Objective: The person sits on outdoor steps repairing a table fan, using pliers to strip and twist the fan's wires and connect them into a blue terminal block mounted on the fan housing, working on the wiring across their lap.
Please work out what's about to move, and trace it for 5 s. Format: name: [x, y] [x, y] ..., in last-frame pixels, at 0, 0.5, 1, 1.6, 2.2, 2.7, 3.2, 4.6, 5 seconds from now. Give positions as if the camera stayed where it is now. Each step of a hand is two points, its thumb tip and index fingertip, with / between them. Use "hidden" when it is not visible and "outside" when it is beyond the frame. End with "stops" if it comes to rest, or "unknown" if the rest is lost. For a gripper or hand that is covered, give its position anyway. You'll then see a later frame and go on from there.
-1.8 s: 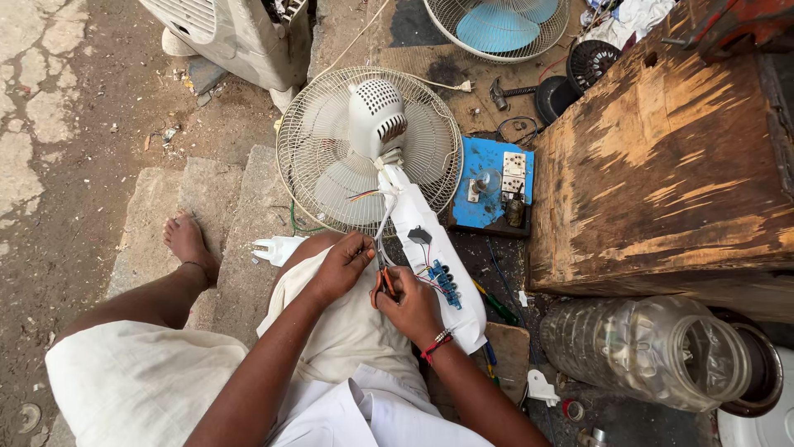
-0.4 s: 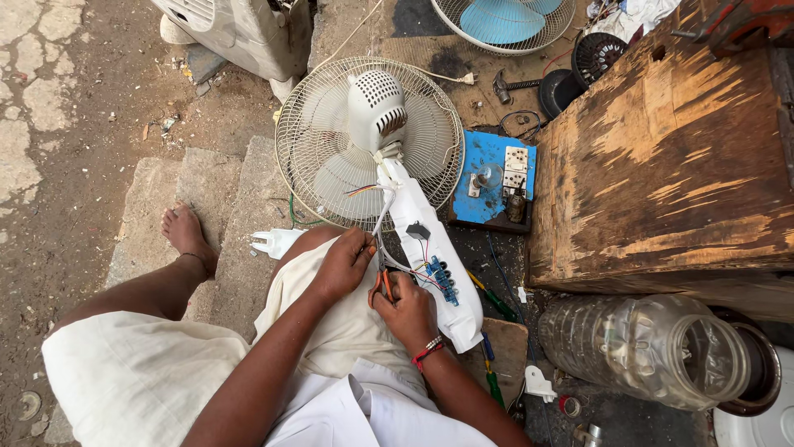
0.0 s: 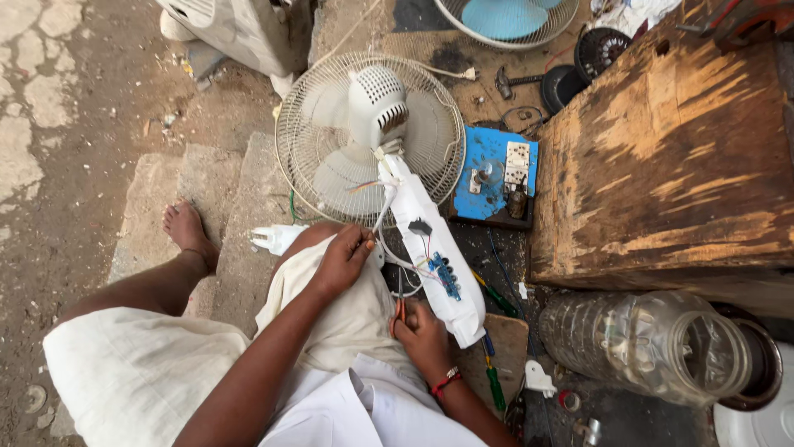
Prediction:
orange-handled scissors: [399, 309] [385, 272] [382, 284] [386, 269] [381, 269] [394, 302] [381, 269] [381, 274] [397, 294]
right hand: [392, 318]/[402, 305] [377, 290]/[391, 268] [378, 303]/[385, 295] [379, 288]/[390, 266] [375, 284]/[385, 267] [386, 313]/[392, 304] [374, 285]/[386, 266] [373, 289]/[385, 274] [382, 297]/[385, 293]

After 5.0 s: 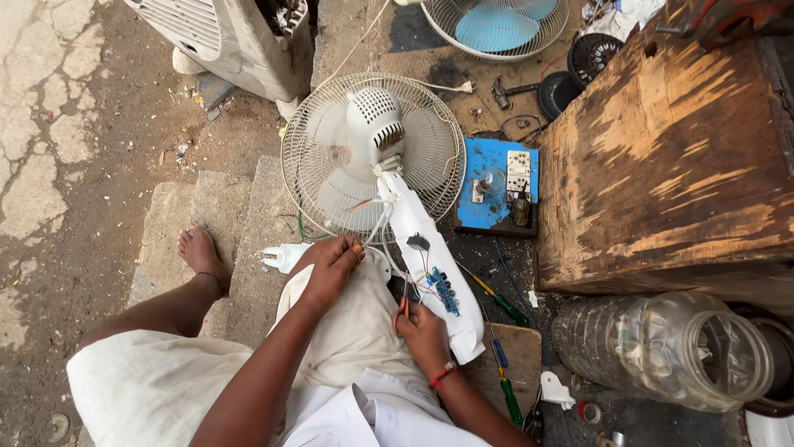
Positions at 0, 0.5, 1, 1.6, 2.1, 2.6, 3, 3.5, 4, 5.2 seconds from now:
orange-handled scissors: [404, 307] [390, 303] [527, 299] [472, 386] [463, 379] [468, 414] [408, 311] [392, 283] [391, 275] [391, 292]
white fan cable: [373, 237] [381, 243] [385, 245] [383, 249] [386, 248] [393, 246] [386, 239] stops
left hand: [368, 248]/[370, 254] [379, 258]/[379, 256] [384, 261]/[384, 259] [381, 269]/[379, 268] [385, 264]/[384, 256] [394, 254]/[395, 250] [384, 248]/[386, 245] [380, 248]/[382, 249] [381, 254]/[378, 252] [384, 255]/[384, 255]
right hand: [390, 310]/[393, 306] [382, 320]/[386, 305] [515, 322]/[521, 298] [468, 399]/[478, 395] [455, 387]/[465, 381] [467, 430]/[463, 404] [407, 325]/[402, 304] [384, 301]/[392, 279] [380, 293]/[395, 269] [381, 308]/[395, 290]

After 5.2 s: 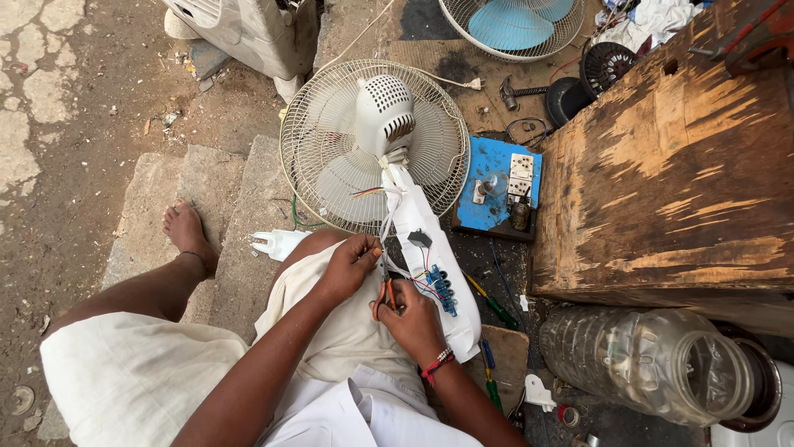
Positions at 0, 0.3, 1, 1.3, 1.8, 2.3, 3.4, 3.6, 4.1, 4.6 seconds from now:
orange-handled scissors: [386, 291] [386, 279] [387, 308] [388, 291] [388, 280] [386, 292] [393, 313] [385, 329] [403, 305] [406, 291]
right hand: [376, 306]/[390, 288] [375, 294]/[392, 275] [378, 320]/[386, 307] [376, 307]/[389, 289] [383, 292]/[389, 284] [379, 307]/[385, 293] [384, 330]/[392, 316] [374, 345]/[386, 327] [393, 316]/[401, 300] [396, 308]/[404, 287]

